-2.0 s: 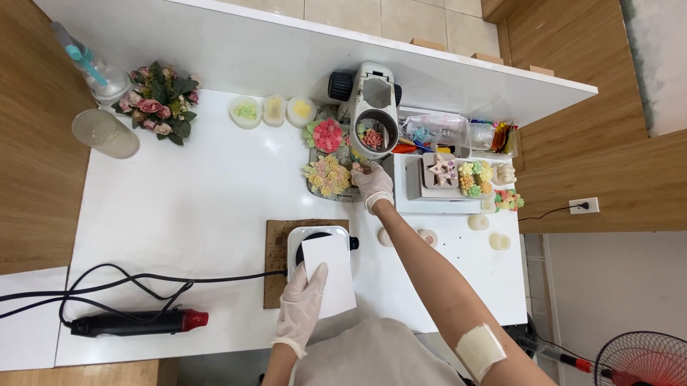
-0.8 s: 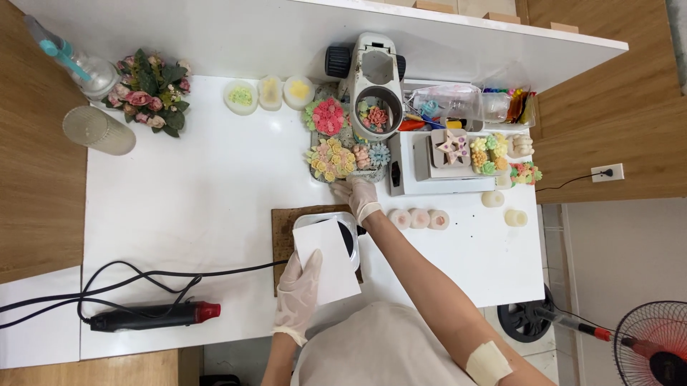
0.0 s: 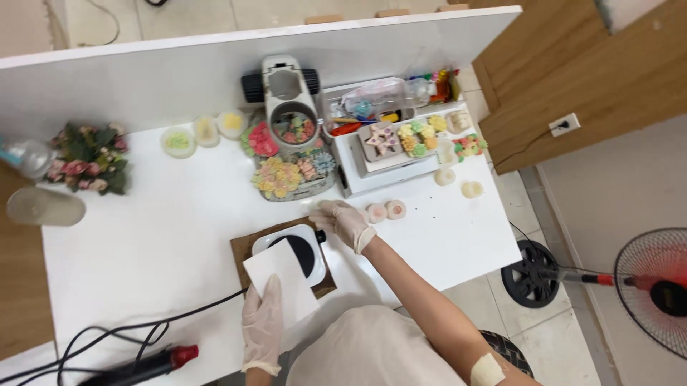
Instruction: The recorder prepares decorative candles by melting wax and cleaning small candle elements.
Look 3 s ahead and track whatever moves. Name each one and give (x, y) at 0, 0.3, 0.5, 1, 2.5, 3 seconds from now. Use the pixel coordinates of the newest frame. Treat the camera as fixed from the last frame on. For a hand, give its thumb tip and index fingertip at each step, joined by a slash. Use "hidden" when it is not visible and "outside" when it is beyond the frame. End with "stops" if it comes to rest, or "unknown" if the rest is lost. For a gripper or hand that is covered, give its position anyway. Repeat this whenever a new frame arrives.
white paper towel: (283, 281) (306, 272) (332, 265) (363, 253) (294, 301) (318, 293)
left hand: (273, 281)/(277, 273) (299, 270)/(298, 263) (327, 262)/(323, 250) (363, 252)/(357, 243) (283, 307)/(284, 298) (306, 301)/(302, 285)
right hand: (326, 204)/(319, 204) (404, 214)/(391, 216) (444, 215)/(432, 214) (465, 194)/(454, 194) (364, 212)/(358, 210) (341, 263)/(322, 273)

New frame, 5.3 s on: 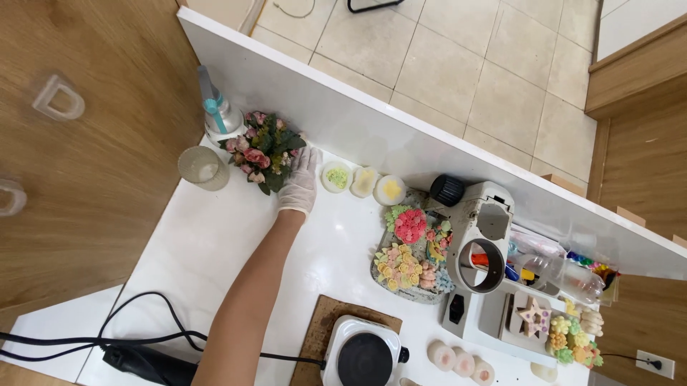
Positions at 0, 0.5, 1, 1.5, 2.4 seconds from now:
white paper towel: (316, 159) (308, 168) (318, 212) (342, 230) hidden
round silicone mold with green wax: (337, 177) (337, 177) (337, 177) (337, 177) (335, 163)
left hand: (305, 171)/(311, 146) (301, 188)/(311, 164) (303, 222)/(330, 213) (317, 240)/(345, 220) (340, 174)/(316, 146)

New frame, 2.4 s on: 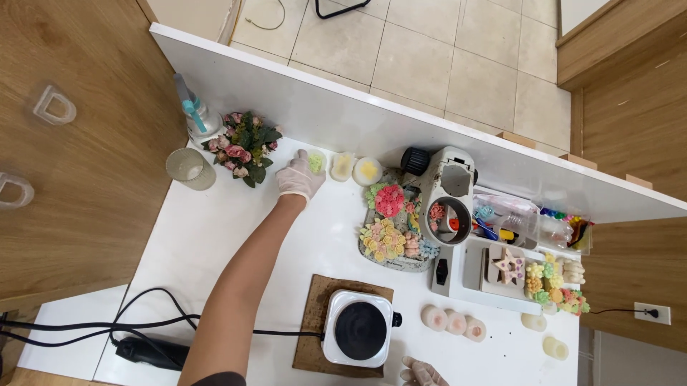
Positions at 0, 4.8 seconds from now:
round silicone mold with green wax: (315, 162) (230, 200)
left hand: (323, 173)/(297, 149) (325, 182)/(340, 164)

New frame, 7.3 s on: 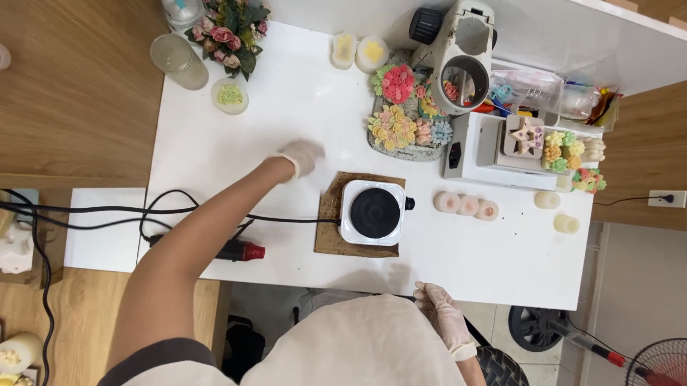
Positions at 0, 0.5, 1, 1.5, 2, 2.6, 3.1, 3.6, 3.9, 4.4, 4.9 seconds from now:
white paper towel: (315, 153) (350, 161) hidden hidden hidden hidden hidden hidden hidden hidden hidden
round silicone mold with green wax: (230, 95) (230, 95) (230, 95) (230, 95) (230, 95) (226, 95) (317, 51) (319, 34) stops
frosted glass cup: (179, 61) (179, 61) (179, 61) (179, 61) (179, 61) (179, 61) (179, 61) (179, 61) (179, 61) (190, 60) (290, 62)
left hand: (311, 163)/(317, 157) (339, 160)/(349, 159) (302, 235)/(306, 232) (297, 291)/(301, 286) (289, 213)/(299, 162) (248, 101)/(212, 93) (329, 69)/(301, 42) (328, 57)/(295, 20) (259, 45)/(228, 41) (213, 69)/(167, 51) (304, 87)/(275, 26)
right hand: (430, 285)/(418, 285) (430, 283)/(419, 283) (423, 282)/(412, 284) (419, 277)/(408, 279) (420, 275)/(408, 277) (430, 276)/(418, 277) (430, 278)/(419, 280) (430, 283)/(423, 283) (429, 275)/(421, 276) (428, 274)/(417, 277) (430, 281)/(418, 284)

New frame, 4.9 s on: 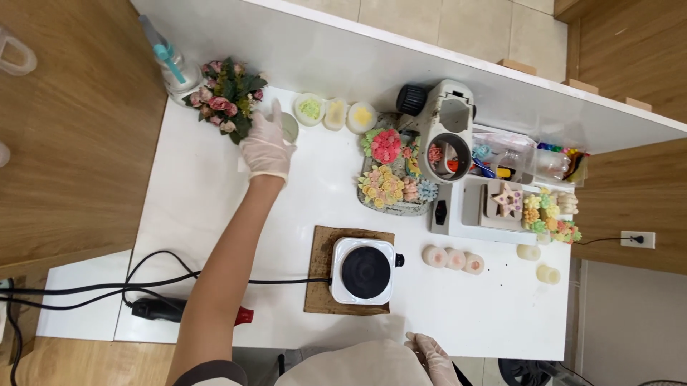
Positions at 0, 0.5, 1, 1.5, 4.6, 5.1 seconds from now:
white paper towel: hidden hidden (245, 126) (283, 119) (215, 35) (247, 158)
frosted glass cup: (281, 128) (275, 95) stops
clear spray bottle with teal trigger: (176, 69) (176, 69) (176, 69) (176, 69) (190, 45) (166, 66)
left hand: (294, 149)/(268, 99) (285, 112)/(271, 109) (230, 117)/(215, 125) (262, 106)/(268, 117) outside/(174, 15) (233, 127)/(228, 118)

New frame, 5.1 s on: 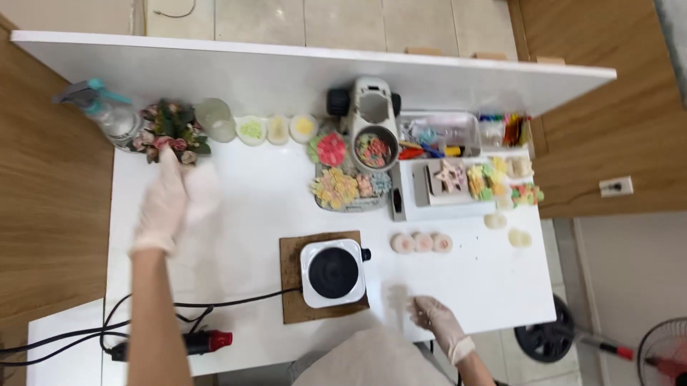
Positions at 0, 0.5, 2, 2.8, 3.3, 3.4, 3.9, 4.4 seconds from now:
white paper towel: (200, 191) (300, 310) (374, 309) (355, 339) (330, 360) (330, 364) (349, 360) (344, 368)
small round cream silicone mold: (495, 220) (495, 220) (498, 229) (417, 288) (405, 269) stops
small pale yellow silicone mold: (520, 237) (520, 237) (524, 236) (445, 288) (430, 277) (431, 278) (439, 301) (434, 280)
left hand: (175, 167)/(173, 160) (300, 283)/(315, 287) (377, 296)/(372, 297) (354, 322)/(360, 320) (325, 343)/(334, 336) (326, 348)/(335, 341) (346, 340)/(352, 331) (342, 348)/(349, 342)
right hand: (420, 299)/(411, 302) (424, 301)/(416, 307) (478, 236)/(490, 226) (410, 296)/(415, 276) (398, 283)/(409, 265) (397, 282)/(410, 263) (426, 304)/(426, 280) (418, 277)/(426, 264)

